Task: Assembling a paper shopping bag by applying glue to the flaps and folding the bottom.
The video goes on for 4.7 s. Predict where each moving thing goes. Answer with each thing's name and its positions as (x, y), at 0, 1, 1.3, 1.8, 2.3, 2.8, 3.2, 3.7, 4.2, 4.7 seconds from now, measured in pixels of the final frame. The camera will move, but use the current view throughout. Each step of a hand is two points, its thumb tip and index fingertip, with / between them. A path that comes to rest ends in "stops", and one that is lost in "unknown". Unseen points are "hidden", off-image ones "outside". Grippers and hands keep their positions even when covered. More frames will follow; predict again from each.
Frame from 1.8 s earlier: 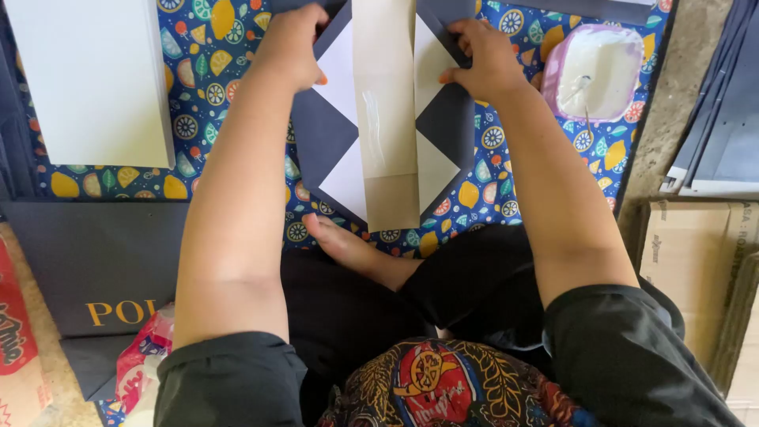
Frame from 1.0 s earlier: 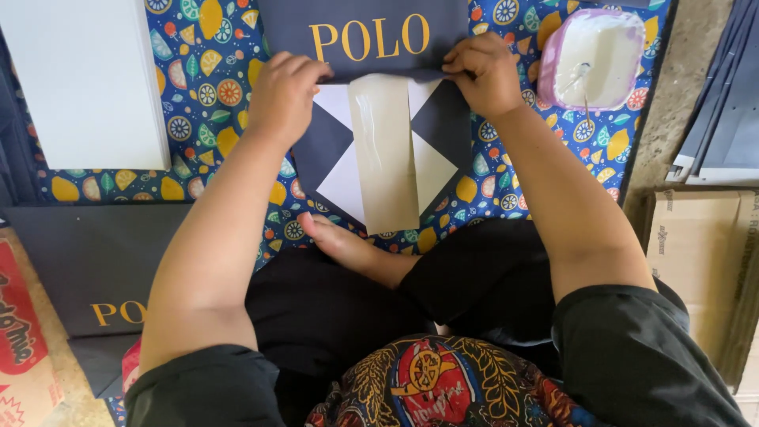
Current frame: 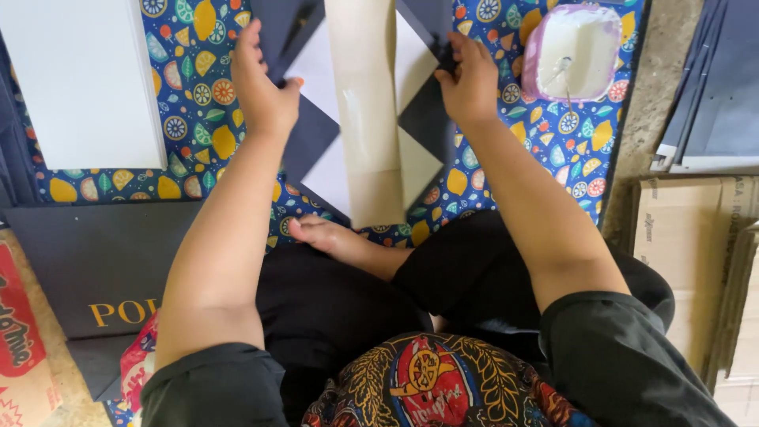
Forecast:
thin white glue applicator stick: (566, 81) (600, 78) (582, 84) (589, 85) (591, 84) (614, 57) (361, 66) (297, 82) (298, 77) (308, 60)
left hand: (300, 80)/(256, 24) (305, 123)/(260, 92) (303, 124)/(265, 93) (302, 127)/(265, 95) (304, 127)/(265, 95) (294, 101)/(272, 91) (294, 91)/(284, 90) (295, 96)/(285, 96) stops
right hand: (441, 73)/(450, 36) (616, 75)/(612, 68) (620, 78)/(603, 80) (651, 65)/(635, 77) (650, 70)/(633, 92) (668, 81)/(642, 68) (402, 70)/(385, 70) (325, 82)/(308, 77) (319, 75)/(303, 72) (334, 63)/(313, 56)

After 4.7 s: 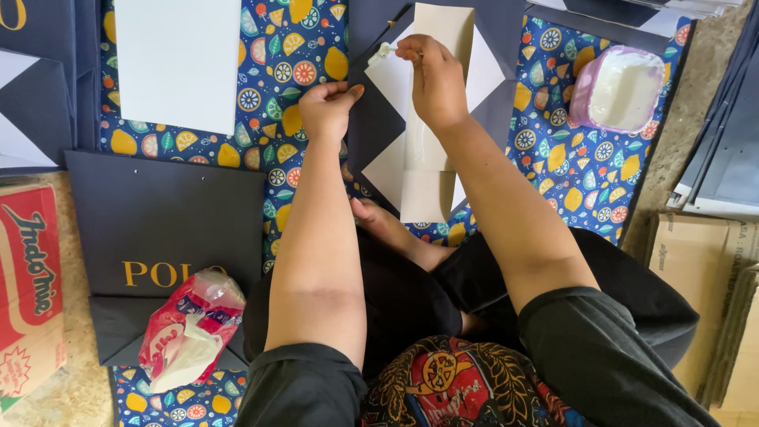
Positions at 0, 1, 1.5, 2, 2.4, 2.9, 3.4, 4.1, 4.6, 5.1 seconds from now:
thin white glue applicator stick: (397, 50) (415, 22) (436, 6) (431, 11) (447, 16) (461, 19) (471, 20) (487, 22) (481, 34) (489, 43)
left hand: (361, 88)/(350, 84) (359, 88)/(348, 83) (358, 87)/(347, 83) (358, 86)/(346, 82) (356, 85)/(346, 82) (354, 86)/(343, 82) stops
right hand: (420, 56)/(404, 46) (438, 24)/(422, 16) (477, 8)/(457, 12) (458, 7)/(441, 13) (471, 5)/(457, 15) (483, 11)/(475, 19) (540, 8)/(532, 14) (536, 10)/(525, 13) (519, 27)/(506, 31) (526, 35)/(513, 37)

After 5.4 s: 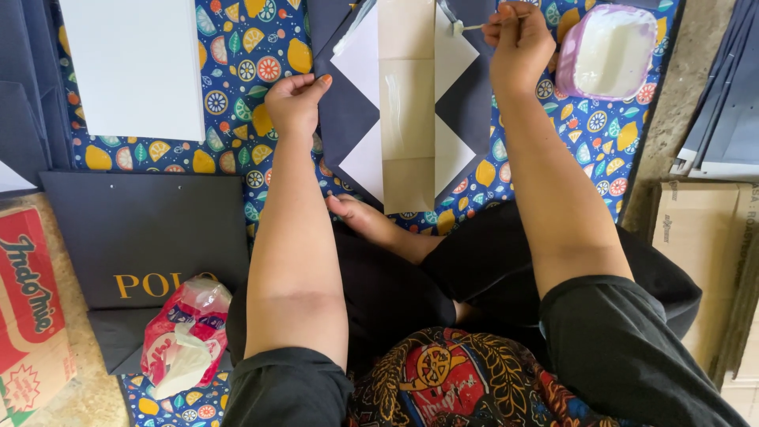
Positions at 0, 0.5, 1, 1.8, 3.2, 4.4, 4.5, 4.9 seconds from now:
navy paper bag with open bottom flaps: (406, 95) (405, 95) (407, 95) (406, 94) (398, 90) stops
thin white glue applicator stick: (474, 27) (487, 41) (499, 51) (638, 80) (614, 87) (481, 189) (476, 194) (469, 198)
left hand: (327, 79)/(315, 75) (329, 78)/(316, 76) (328, 78)/(317, 76) (330, 90)/(324, 87) (323, 126)/(315, 117) (328, 117)/(312, 107) stops
right hand: (514, 13)/(502, 11) (523, 30)/(510, 25) (536, 41)/(526, 36) (677, 75)/(667, 70) (649, 87)/(636, 90) (486, 187)/(483, 181) (483, 191)/(477, 185) (468, 198)/(463, 191)

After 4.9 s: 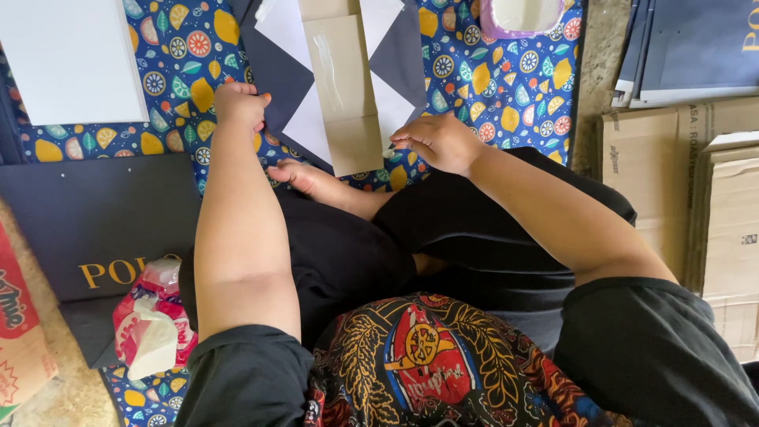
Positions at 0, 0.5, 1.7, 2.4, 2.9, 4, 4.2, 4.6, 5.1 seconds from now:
navy paper bag with open bottom flaps: (336, 57) (337, 56) (336, 56) (337, 55) (328, 48) (337, 13) stops
thin white glue applicator stick: (396, 145) (391, 152) (414, 117) (440, 65) (404, 47) (281, 89) (278, 92) (284, 97) (297, 108)
left hand: (270, 96)/(256, 90) (270, 97)/(259, 91) (268, 98)/(259, 92) (268, 95)/(257, 89) (254, 98)/(251, 89) (269, 68)/(255, 50) stops
right hand: (395, 144)/(391, 139) (393, 153)/(382, 150) (420, 116)/(413, 110) (482, 41)/(473, 41) (444, 22)/(435, 22) (300, 87)/(289, 77) (299, 93)/(283, 86) (311, 101)/(289, 97) (317, 113)/(300, 110)

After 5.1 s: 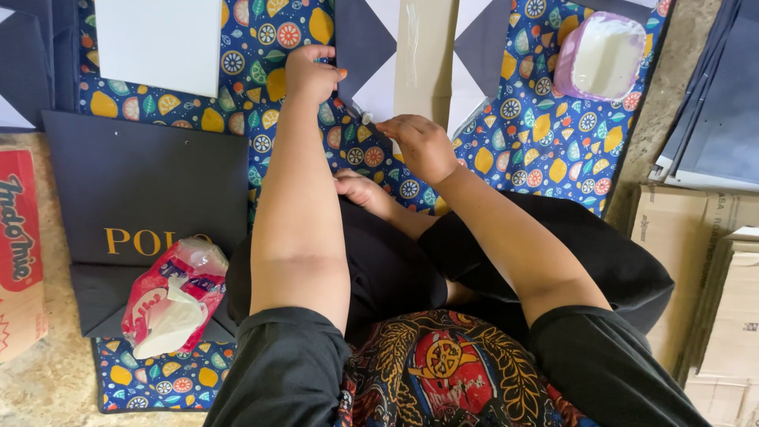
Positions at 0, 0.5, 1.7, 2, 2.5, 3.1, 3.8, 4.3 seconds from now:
thin white glue applicator stick: (376, 122) (387, 129) (412, 140) (421, 142) (421, 144) (427, 149) (541, 83) (605, 65)
right hand: (394, 130)/(379, 124) (403, 134)/(390, 130) (441, 147)/(417, 134) (453, 135)/(438, 132) (450, 148)/(423, 145) (447, 161)/(429, 154) (556, 123)/(549, 104) (630, 58)/(619, 54)

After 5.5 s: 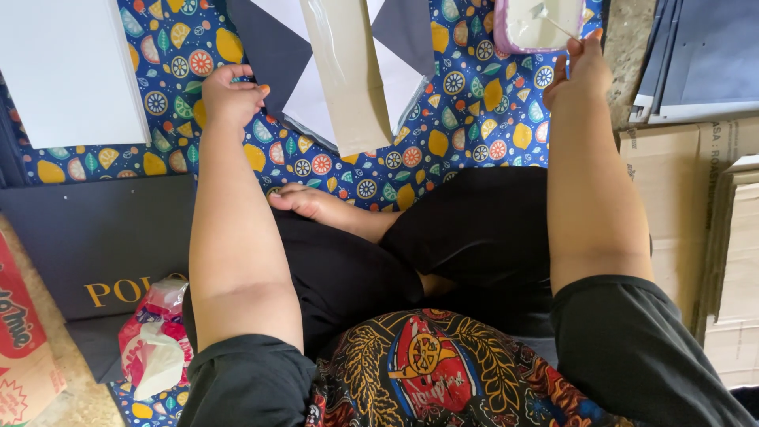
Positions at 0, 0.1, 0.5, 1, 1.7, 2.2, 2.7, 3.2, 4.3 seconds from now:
thin white glue applicator stick: (559, 26) (558, 24) (566, 23) (577, 10) (487, 21) (396, 95) (360, 155) (351, 155) (354, 152)
right hand: (592, 31)/(586, 32) (592, 31)/(582, 32) (599, 27)/(576, 42) (614, 19)/(586, 32) (544, 5)/(527, 15) (422, 74)/(421, 81) (359, 154)/(357, 154) (351, 158)/(348, 157) (357, 157)/(352, 152)

